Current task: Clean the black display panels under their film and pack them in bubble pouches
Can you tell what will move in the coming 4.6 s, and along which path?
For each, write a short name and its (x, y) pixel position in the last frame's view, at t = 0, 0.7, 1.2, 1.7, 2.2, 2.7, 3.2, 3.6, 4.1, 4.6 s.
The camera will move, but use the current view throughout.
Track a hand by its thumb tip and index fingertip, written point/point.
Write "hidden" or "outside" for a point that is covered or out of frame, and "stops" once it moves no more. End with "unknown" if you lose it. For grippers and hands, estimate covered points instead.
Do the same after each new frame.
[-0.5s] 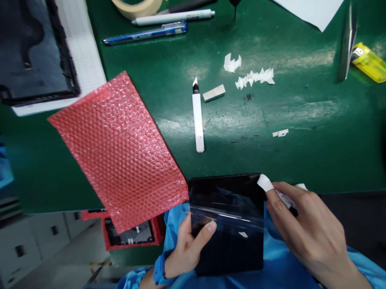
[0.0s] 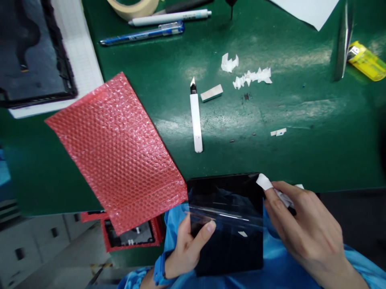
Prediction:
white wiping cloth: (274, 190) (265, 192) (273, 190) (268, 190) (267, 191) (268, 191) (279, 188) (278, 187) (282, 186) (284, 187)
right hand: (273, 193)/(263, 187) (266, 196)/(256, 190) (270, 193)/(261, 186) (269, 195)/(257, 186) (268, 195)/(257, 187) (270, 196)/(258, 189) (276, 189)/(266, 188) (277, 186)/(267, 186) (279, 184)/(268, 187) (280, 185)/(270, 189)

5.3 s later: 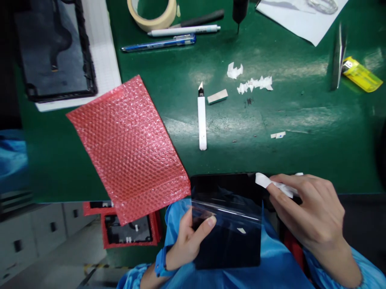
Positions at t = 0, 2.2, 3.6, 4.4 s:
black display panel with clear film: (226, 221) (227, 220) (229, 228) (227, 242)
white wiping cloth: (277, 185) (276, 190) (297, 177) (311, 176)
left hand: (214, 212)/(214, 207) (213, 215)/(212, 211) (212, 220)/(210, 206) (203, 230)/(203, 216)
right hand: (274, 183)/(267, 187) (266, 187)/(261, 189) (285, 185)/(287, 169) (292, 168)/(308, 152)

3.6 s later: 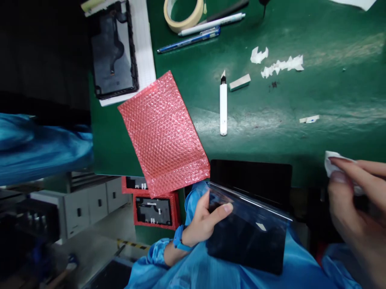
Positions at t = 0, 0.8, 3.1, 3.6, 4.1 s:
black display panel with clear film: (249, 214) (246, 219) hidden hidden (156, 214)
white wiping cloth: (333, 162) (351, 153) hidden hidden hidden
left hand: (231, 203)/(228, 193) (222, 202)/(222, 197) unknown
right hand: (318, 175)/(319, 156) (327, 152)/(347, 125) unknown

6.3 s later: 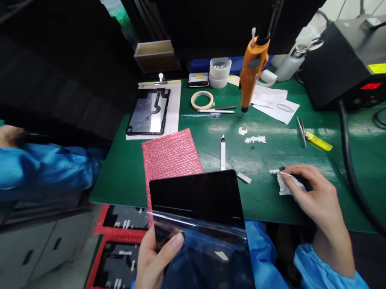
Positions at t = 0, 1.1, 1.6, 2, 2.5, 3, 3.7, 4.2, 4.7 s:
black display panel with clear film: (200, 241) (214, 250) (209, 244) (208, 243) (208, 242) (210, 238) (215, 242) stops
white wiping cloth: (288, 185) (256, 192) (258, 196) (260, 194) (257, 194) (259, 206) (265, 203) (269, 198) (271, 214)
left hand: (188, 224)/(181, 223) (194, 235)/(187, 231) (196, 232)/(187, 235) (197, 234)/(188, 232) (199, 230)/(188, 235) (197, 223)/(190, 223) (202, 225)/(193, 221) (208, 226)/(197, 223) (206, 221)/(196, 220)
right hand: (283, 173)/(282, 175) (243, 176)/(244, 181) (244, 180)/(244, 180) (248, 178)/(245, 180) (245, 185)/(243, 183) (245, 199)/(242, 180) (249, 193)/(246, 182) (252, 182)/(251, 186) (252, 204)/(249, 185)

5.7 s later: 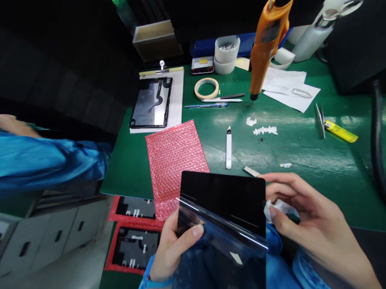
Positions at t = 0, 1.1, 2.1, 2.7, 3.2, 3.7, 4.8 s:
black display panel with clear film: (222, 239) (228, 244) (211, 237) (216, 244) (219, 246) stops
white wiping cloth: (277, 211) (279, 200) (303, 165) stops
gray and teal eraser block: (252, 172) (252, 172) (253, 170) (273, 190) (263, 189) hidden (281, 200)
left hand: (207, 219)/(201, 216) (214, 228)/(204, 223) (202, 217)/(193, 217) (200, 228)/(196, 225) (202, 231)/(197, 227) (204, 232)/(197, 228) (205, 236)/(195, 225)
right hand: (261, 198)/(258, 181) (256, 192)/(272, 199) (253, 172)/(251, 166) (281, 196)/(267, 187) (272, 207)/(270, 188) unknown

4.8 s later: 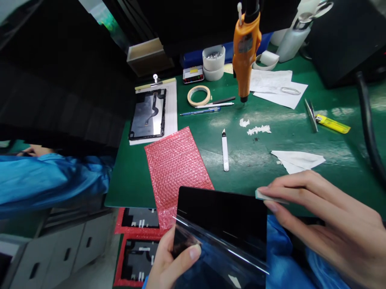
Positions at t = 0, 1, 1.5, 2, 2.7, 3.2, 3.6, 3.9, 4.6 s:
black display panel with clear film: (220, 251) (220, 250) (221, 247) (222, 245) (223, 243) (222, 243) (223, 245) (222, 245) (223, 241)
gray and teal eraser block: (269, 197) (287, 198) (290, 196) (287, 197) (283, 202) (285, 198) (264, 187) (253, 188) (251, 188)
left hand: (204, 239)/(196, 230) (202, 236)/(196, 227) (205, 231)/(201, 224) (205, 229)/(201, 220) (209, 227)/(205, 222) (208, 227)/(207, 221) (206, 230)/(204, 223) (205, 230)/(200, 227) (205, 231)/(200, 222)
right hand: (274, 201)/(260, 195) (286, 200)/(275, 194) (287, 196)/(277, 192) (284, 198)/(280, 193) (274, 197)/(278, 199) (280, 197)/(279, 193) (256, 204)/(264, 189) (255, 207)/(262, 192) (256, 192)/(244, 188)

